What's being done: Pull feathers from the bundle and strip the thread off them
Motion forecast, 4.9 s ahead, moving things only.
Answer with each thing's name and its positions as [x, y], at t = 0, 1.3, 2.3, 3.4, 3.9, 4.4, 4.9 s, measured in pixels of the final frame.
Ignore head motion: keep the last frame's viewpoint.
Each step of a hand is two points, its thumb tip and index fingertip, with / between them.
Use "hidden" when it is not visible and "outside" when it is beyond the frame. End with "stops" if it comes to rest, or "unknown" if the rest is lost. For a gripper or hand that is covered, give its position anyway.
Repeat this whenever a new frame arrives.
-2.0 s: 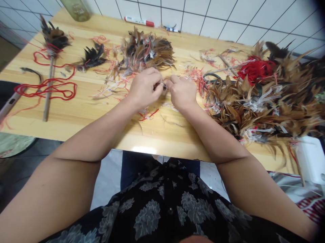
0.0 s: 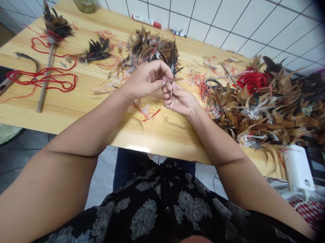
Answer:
black feather bundle: [171, 70] [171, 70] [172, 71] [166, 72] [170, 73] [168, 85] [168, 86]
left hand: [173, 89]/[167, 80] [169, 86]/[171, 86] [170, 81]/[168, 82] [167, 93]/[170, 93] [171, 85]/[168, 87] [169, 91]/[165, 89] [170, 95]/[165, 91]
right hand: [160, 85]/[171, 89] [158, 86]/[170, 92] [158, 89]/[165, 92] unknown

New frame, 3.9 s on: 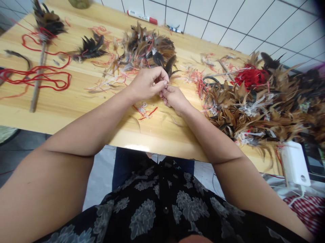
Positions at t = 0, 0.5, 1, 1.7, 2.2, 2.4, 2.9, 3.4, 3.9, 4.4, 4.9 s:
black feather bundle: [167, 70] [165, 83] [165, 84] [167, 79] [167, 79] [166, 78] [165, 86] [167, 86] [167, 82] stops
left hand: [168, 82]/[165, 84] [166, 89]/[162, 87] [167, 93]/[162, 89] [168, 86]/[161, 84] [168, 85]/[160, 82] [169, 86]/[160, 82] [166, 85]/[162, 80] [166, 85]/[165, 80] [169, 86]/[164, 82] [170, 85]/[165, 83] [170, 81]/[166, 82]
right hand: [155, 86]/[160, 92] [163, 85]/[166, 83] [162, 88]/[162, 86] [162, 83]/[163, 87] [164, 78]/[166, 83] [160, 80]/[166, 84] [157, 82]/[166, 85] [158, 84]/[166, 85] [160, 84]/[167, 86] stops

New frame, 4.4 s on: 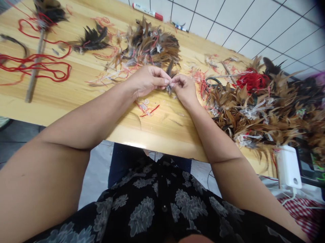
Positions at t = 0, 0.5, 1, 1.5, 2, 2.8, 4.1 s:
left hand: [173, 83]/[168, 81] [173, 79]/[169, 80] [174, 79]/[169, 80] [169, 83]/[168, 81] [174, 79]/[166, 80] [173, 77]/[167, 78] [172, 81]/[170, 75]
right hand: [162, 80]/[168, 84] [164, 82]/[168, 83] [166, 81]/[167, 82] [163, 82]/[167, 83] [167, 77]/[166, 79] [167, 76]/[167, 75] [165, 76]/[169, 81]

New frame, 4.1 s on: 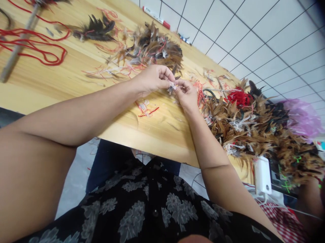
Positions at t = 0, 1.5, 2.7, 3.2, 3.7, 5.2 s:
black feather bundle: [173, 85] [172, 88] [172, 87] [172, 93] [179, 83] [170, 68]
left hand: [173, 87]/[172, 80] [176, 89]/[171, 84] [167, 80]/[168, 77] [176, 86]/[170, 89] [185, 70]/[163, 77] unknown
right hand: [167, 81]/[169, 85] [169, 80]/[170, 84] [169, 88]/[173, 94] [170, 92]/[170, 96] [176, 88]/[175, 93] [169, 90]/[165, 89]

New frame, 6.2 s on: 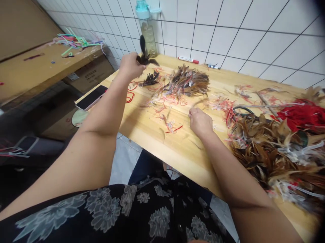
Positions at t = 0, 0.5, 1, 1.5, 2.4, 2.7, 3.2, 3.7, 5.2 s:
black feather bundle: [145, 56] [148, 77] [146, 72] stops
small brown feather bunch: hidden hidden hidden [179, 91] [189, 89] [193, 90] [202, 99] [201, 101] [206, 97]
left hand: [145, 70]/[139, 66] [143, 87]/[141, 83] unknown
right hand: [191, 115]/[189, 114] [191, 115]/[189, 115] [191, 115]/[188, 114] [193, 113]/[190, 112] [199, 108]/[195, 105] [198, 105]/[196, 105] [196, 105]/[195, 107] [196, 108]/[195, 110] [201, 101]/[197, 108]

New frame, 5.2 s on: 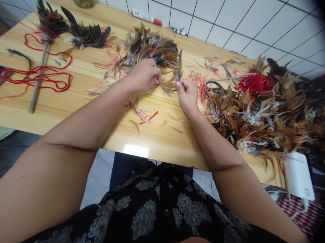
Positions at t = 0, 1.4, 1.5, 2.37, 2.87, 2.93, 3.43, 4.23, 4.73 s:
small brown feather bunch: [178, 72] [165, 70] [166, 70] [171, 71] [165, 69] [165, 69] [180, 67] [179, 65] [178, 66]
left hand: [153, 81]/[158, 81] [175, 73]/[164, 76] [176, 76]/[166, 79] [175, 89]/[170, 82] [172, 80]/[167, 78] [173, 81]/[167, 79] [176, 83]/[171, 80] [174, 78]/[167, 78] [172, 76]/[167, 76]
right hand: [174, 77]/[171, 87] [163, 83]/[166, 89] [163, 83]/[166, 90] [169, 86]/[169, 92] [164, 83]/[167, 88] [163, 83]/[167, 88] [168, 74]/[173, 89] [171, 72]/[172, 89] [170, 73]/[173, 89]

